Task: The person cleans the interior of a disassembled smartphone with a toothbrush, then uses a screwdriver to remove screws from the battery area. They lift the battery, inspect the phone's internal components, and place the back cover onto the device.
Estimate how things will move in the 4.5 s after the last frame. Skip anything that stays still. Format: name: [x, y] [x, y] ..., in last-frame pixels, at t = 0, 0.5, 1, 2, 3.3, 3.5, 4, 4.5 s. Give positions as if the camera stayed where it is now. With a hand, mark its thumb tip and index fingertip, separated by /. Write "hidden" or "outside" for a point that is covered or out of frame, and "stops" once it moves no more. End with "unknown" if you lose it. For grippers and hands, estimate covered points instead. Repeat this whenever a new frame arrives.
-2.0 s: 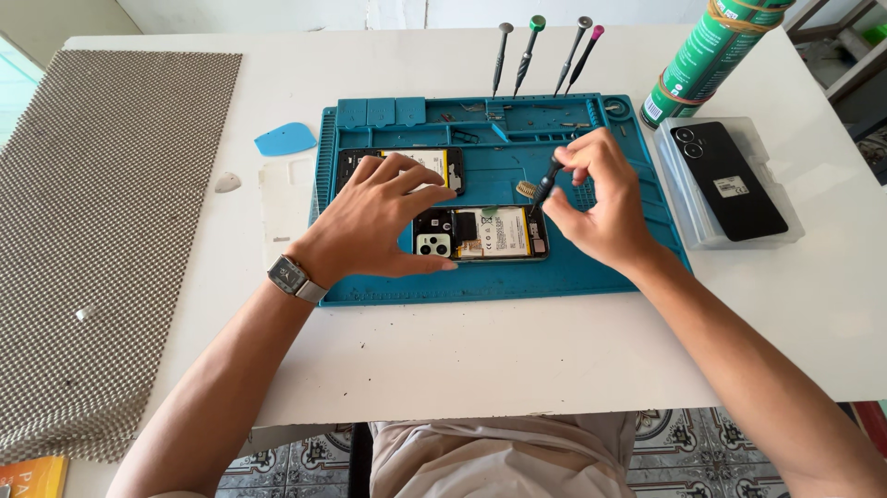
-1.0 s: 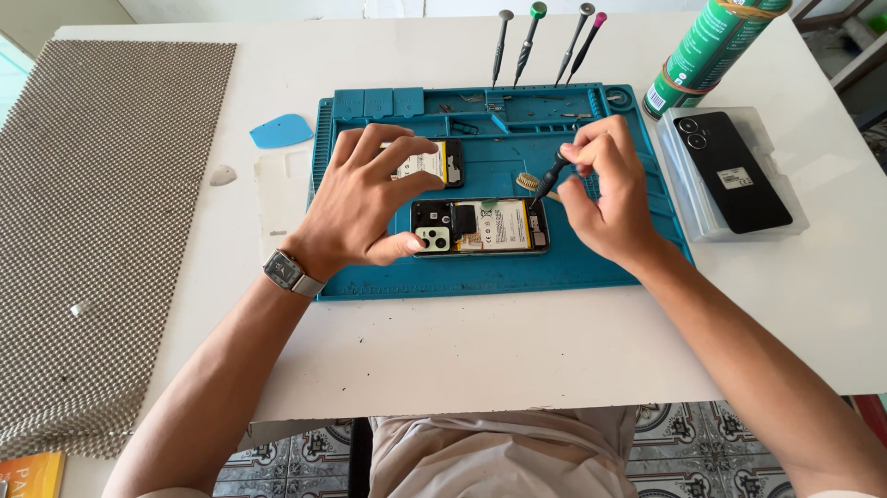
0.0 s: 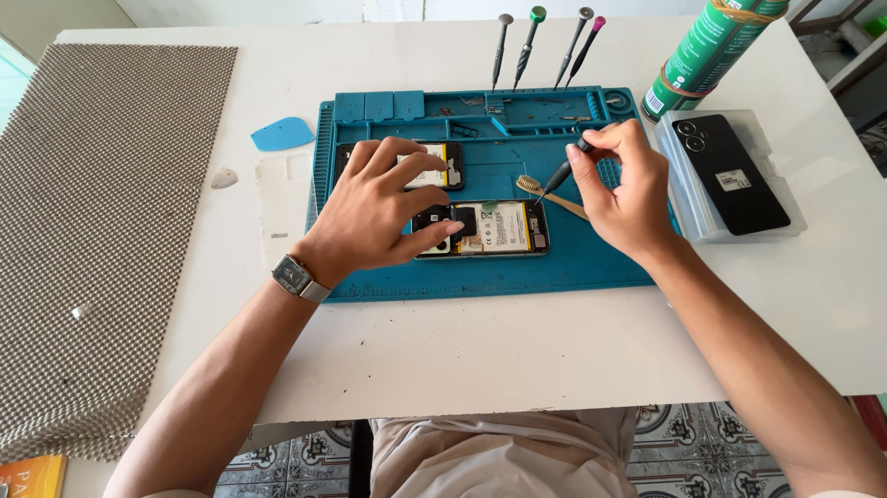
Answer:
dark precision screwdriver: [561, 173] [556, 177] [548, 175] [542, 173] [551, 165] [557, 166] [533, 188] [552, 168]
left hand: [458, 228]/[437, 201] [457, 226]/[434, 203] [458, 230]/[435, 205] [458, 230]/[435, 204] [459, 231]/[436, 209] [458, 230]/[437, 207] [488, 256]/[481, 240] [396, 200]/[397, 188]
right hand: [571, 151]/[590, 143] [563, 157]/[579, 149] [541, 180]/[563, 158] [535, 186]/[544, 154] [535, 174]/[564, 141] [544, 173]/[574, 139] [527, 199]/[572, 159] [547, 173]/[594, 139]

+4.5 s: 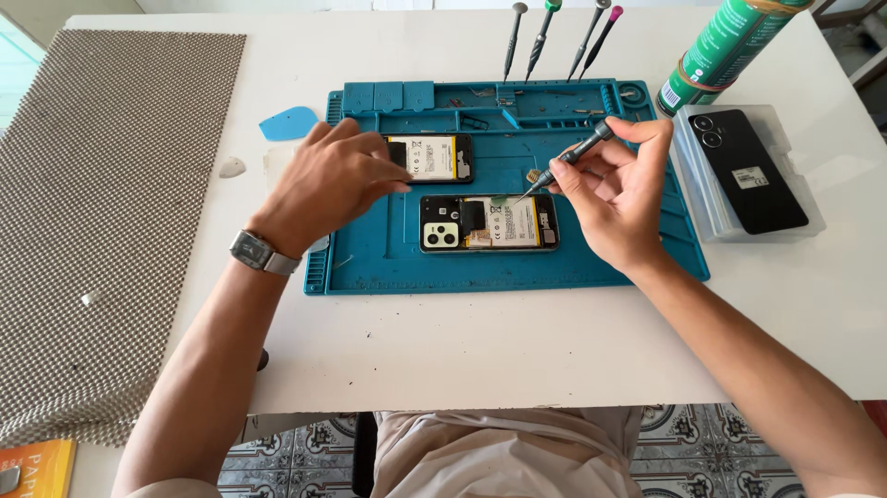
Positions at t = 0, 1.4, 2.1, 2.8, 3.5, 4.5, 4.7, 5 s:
dark precision screwdriver: [564, 162] [652, 106] [580, 147] [536, 179] [517, 190] [496, 193] [486, 180] [498, 171]
opened smartphone with pale camera block: [489, 223] [489, 223] [487, 225] [481, 225] [509, 233] stops
left hand: [404, 192]/[405, 180] [644, 269]/[637, 254] [489, 248]/[458, 199] [433, 259]/[424, 198] [467, 268]/[466, 203] stops
right hand: [559, 167]/[609, 133] [646, 106]/[707, 83] [570, 158]/[612, 124] [527, 194]/[556, 162] [518, 202]/[549, 176] [482, 208]/[504, 187] [469, 200]/[488, 166] [480, 179]/[508, 158]

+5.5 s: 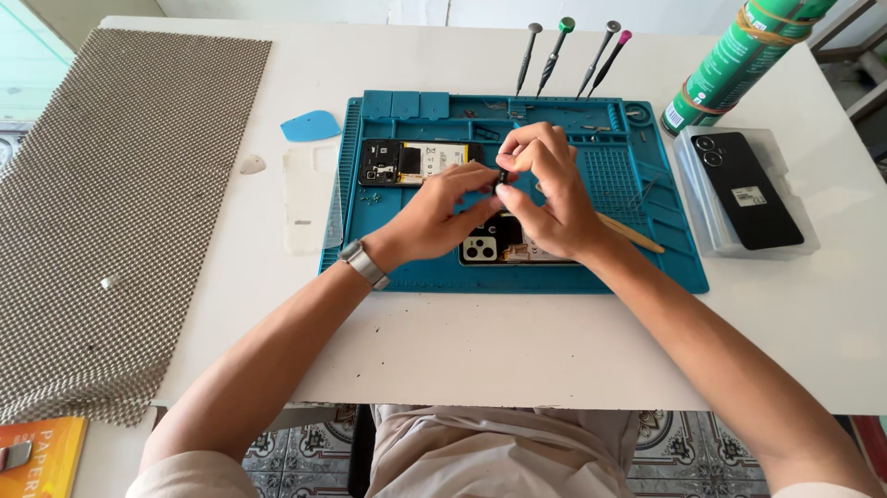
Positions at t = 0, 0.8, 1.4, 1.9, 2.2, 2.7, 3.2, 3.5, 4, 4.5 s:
dark precision screwdriver: [502, 178] [506, 176] [490, 186] [498, 181] [502, 181] [488, 198] [500, 186] [504, 181] stops
left hand: [498, 207]/[504, 185] [474, 169]/[486, 181] [469, 171]/[487, 192] [476, 175]/[488, 189] [461, 170]/[481, 201] [463, 172]/[483, 187] [457, 175]/[475, 203] [441, 150]/[456, 182] [489, 183]/[501, 154] [484, 177]/[502, 174]
right hand: [503, 188]/[511, 179] [485, 183]/[509, 168] [487, 185]/[491, 171] [527, 191]/[520, 179] [530, 192]/[520, 179] [508, 212]/[488, 199] [526, 196]/[519, 186] [531, 190]/[525, 176] [528, 188]/[524, 174] [532, 188]/[532, 174]

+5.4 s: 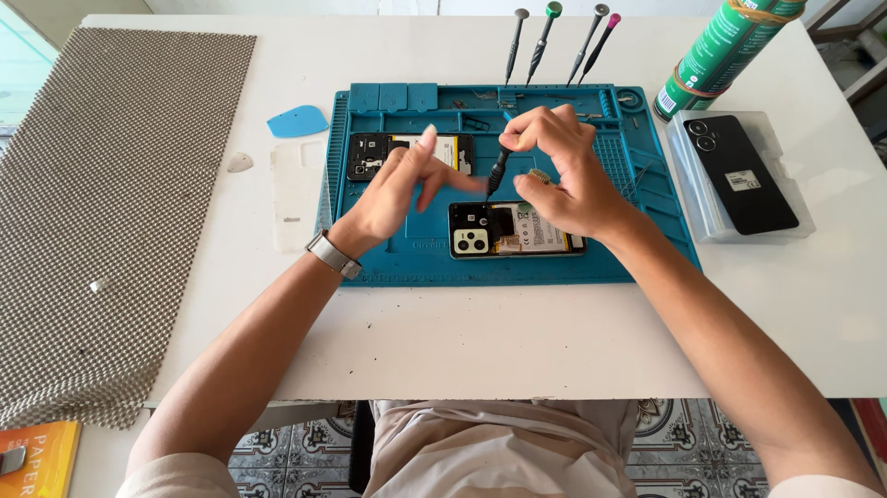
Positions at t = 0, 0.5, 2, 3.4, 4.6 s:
dark precision screwdriver: [499, 169] [499, 164] [538, 142] [531, 159] [614, 116]
left hand: [432, 136]/[478, 176] [422, 112]/[429, 197] [501, 208]/[492, 205] [501, 240]/[500, 216] [610, 235]/[596, 232]
right hand: [524, 182]/[521, 163] [494, 181]/[512, 162] [539, 147]/[563, 112] [535, 158]/[557, 124] [621, 107]/[645, 70]

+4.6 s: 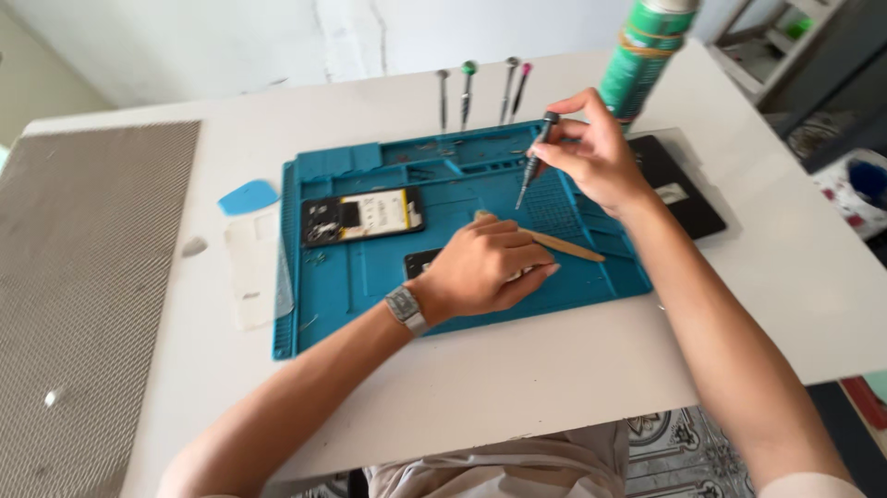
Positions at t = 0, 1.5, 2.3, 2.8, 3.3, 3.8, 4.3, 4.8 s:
dark precision screwdriver: [535, 158] [434, 245] [433, 240] [432, 239] [431, 239] [437, 244] [434, 245] [429, 247]
left hand: [548, 272]/[535, 270] [406, 252]/[417, 238] [416, 243]/[439, 239] [429, 261]/[429, 245] [426, 255]/[438, 244] [420, 243]/[434, 243] [414, 240]/[427, 259] [384, 227]/[424, 198]
right hand: [539, 149]/[553, 114] [428, 260]/[436, 236] [436, 259]/[450, 237] [418, 255]/[440, 241] [423, 247]/[443, 238] [437, 228]/[455, 232] [431, 233]/[451, 235] [428, 232]/[441, 235]

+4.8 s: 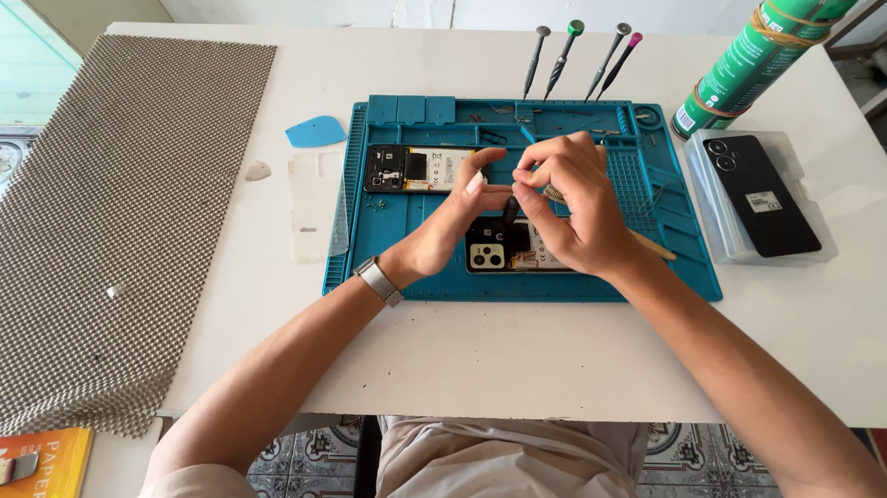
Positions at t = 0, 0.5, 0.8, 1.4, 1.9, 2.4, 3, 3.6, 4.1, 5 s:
dark precision screwdriver: [511, 206] [510, 207] [517, 204] [507, 204] [516, 199] [506, 207] [510, 203] [518, 200] [503, 205] [524, 187]
left hand: [475, 175]/[508, 155] [474, 179]/[503, 159] [476, 170]/[495, 153] [491, 179]/[521, 187] [404, 152]/[445, 229] [454, 168]/[502, 161] [469, 175]/[505, 162] [449, 171]/[509, 206] [460, 186]/[511, 159] [475, 201]/[484, 192]
right hand: [516, 189]/[530, 195] [513, 191]/[529, 198] [520, 184]/[536, 191] [507, 186]/[522, 193] [530, 173]/[545, 182] [504, 188]/[520, 196] [512, 184]/[528, 192] [526, 173]/[543, 184] [503, 196]/[517, 199] [516, 200]/[533, 168]

